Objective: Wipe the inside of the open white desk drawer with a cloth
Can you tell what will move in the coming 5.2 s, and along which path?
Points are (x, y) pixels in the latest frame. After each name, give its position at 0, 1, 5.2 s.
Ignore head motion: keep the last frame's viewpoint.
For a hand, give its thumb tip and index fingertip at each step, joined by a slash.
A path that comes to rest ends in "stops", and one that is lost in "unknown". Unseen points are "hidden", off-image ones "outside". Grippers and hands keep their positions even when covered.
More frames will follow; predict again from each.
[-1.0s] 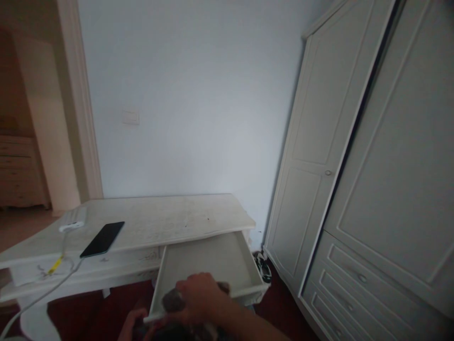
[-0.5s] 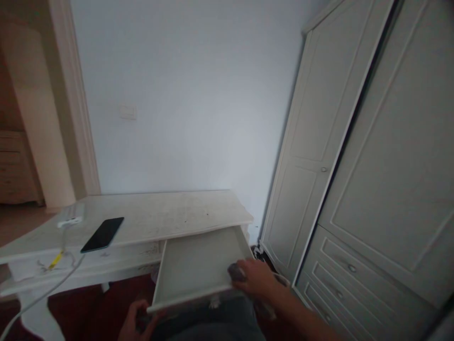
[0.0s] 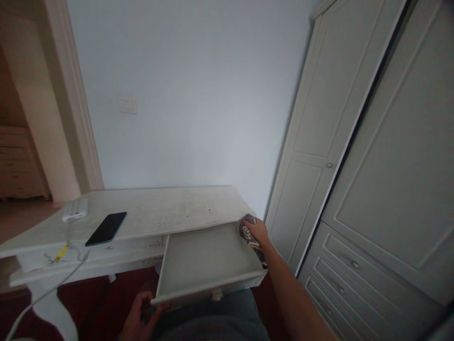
brown patterned cloth: (250, 234) (172, 262) (160, 281)
right hand: (244, 222)/(247, 220) (152, 263)/(162, 247) (132, 282)/(148, 263)

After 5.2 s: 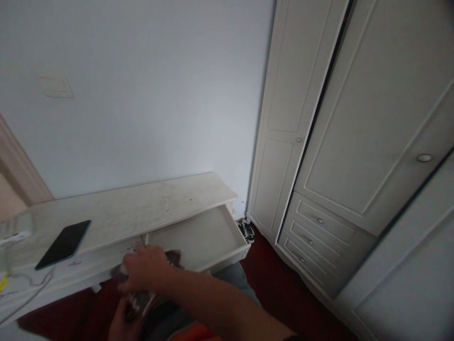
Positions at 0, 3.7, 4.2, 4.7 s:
brown patterned cloth: (144, 281) (228, 213) (241, 238) (174, 261)
right hand: (109, 292)/(126, 267) (221, 207)/(224, 205) (225, 246)/(227, 237) (170, 275)/(163, 252)

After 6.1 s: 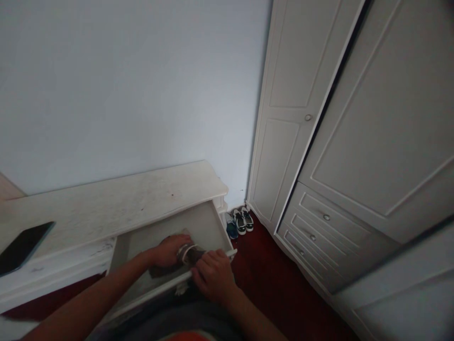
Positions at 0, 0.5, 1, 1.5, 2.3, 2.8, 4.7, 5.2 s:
brown patterned cloth: (179, 256) (151, 235) (177, 248) (166, 249) (153, 243) (157, 237) (193, 242) (153, 246)
left hand: (183, 258)/(192, 250) (160, 241)/(165, 224) (175, 249)/(186, 234) (168, 254)/(175, 236) (156, 245)/(158, 227) (162, 236)/(163, 224) (200, 248)/(203, 234) (161, 247)/(166, 233)
right hand: (193, 271)/(198, 270) (195, 270)/(193, 271) (196, 267)/(193, 268) (197, 268)/(192, 266) (199, 269)/(192, 267) (195, 272)/(190, 270) (194, 276)/(188, 273) (194, 277)/(186, 271)

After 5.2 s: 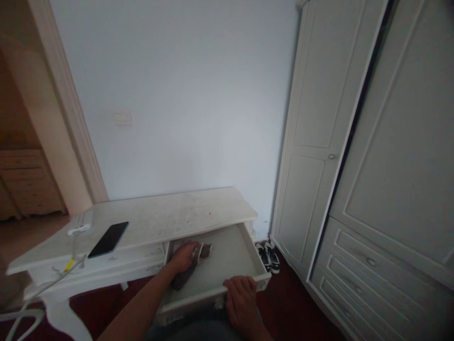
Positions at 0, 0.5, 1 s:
left hand: (198, 261)/(202, 249) (191, 256)/(194, 241) (195, 268)/(199, 253)

